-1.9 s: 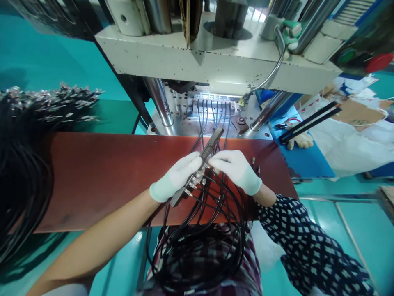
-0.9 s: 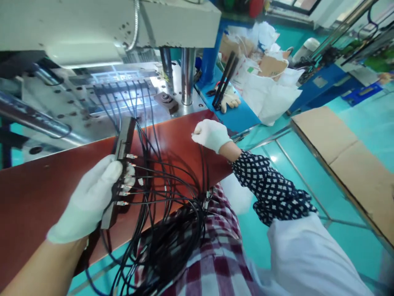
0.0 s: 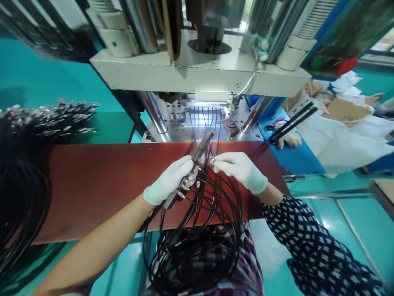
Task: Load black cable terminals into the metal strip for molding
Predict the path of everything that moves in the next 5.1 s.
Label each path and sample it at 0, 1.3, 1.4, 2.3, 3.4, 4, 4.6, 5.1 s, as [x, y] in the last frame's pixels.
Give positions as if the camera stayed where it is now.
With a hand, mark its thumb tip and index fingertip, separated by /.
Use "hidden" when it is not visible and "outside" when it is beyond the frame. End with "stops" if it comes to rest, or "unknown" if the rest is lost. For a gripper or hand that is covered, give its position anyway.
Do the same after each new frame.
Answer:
bunch of black cables with metal terminals: [200, 234] [192, 232] [192, 232] [188, 235] [187, 236] [185, 238] [181, 239] [180, 241]
right hand: [216, 162]/[213, 168] [206, 161]/[210, 167] [207, 160]/[210, 166] [211, 163]/[212, 165] [205, 169]/[210, 174] [201, 176]/[206, 182] [197, 182]/[201, 186] [193, 189]/[196, 190]

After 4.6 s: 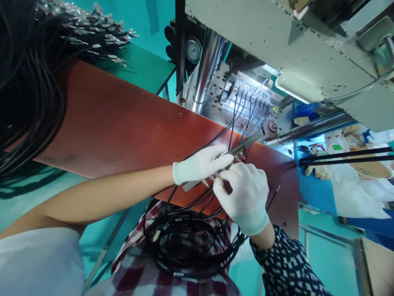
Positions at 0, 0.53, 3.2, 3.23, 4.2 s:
long metal strip: [224, 161] [224, 161] [218, 160] [218, 160] [283, 177]
bunch of black cables with metal terminals: [194, 226] [194, 228] [209, 230] [209, 230] [240, 236]
left hand: [236, 156]/[223, 164] [235, 155]/[222, 164] [233, 158]/[220, 163] [233, 157]/[221, 163] [289, 183]/[278, 178]
right hand: [224, 175]/[226, 180] [218, 180]/[220, 182] [258, 260]/[253, 257] [262, 259]/[257, 255] [306, 240]/[301, 225]

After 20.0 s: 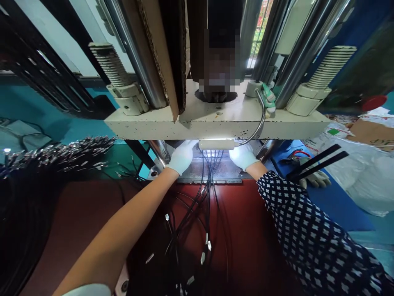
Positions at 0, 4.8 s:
bunch of black cables with metal terminals: [208, 201] [199, 225]
left hand: [189, 146]/[196, 141] outside
right hand: [230, 145]/[227, 144] [239, 295]/outside

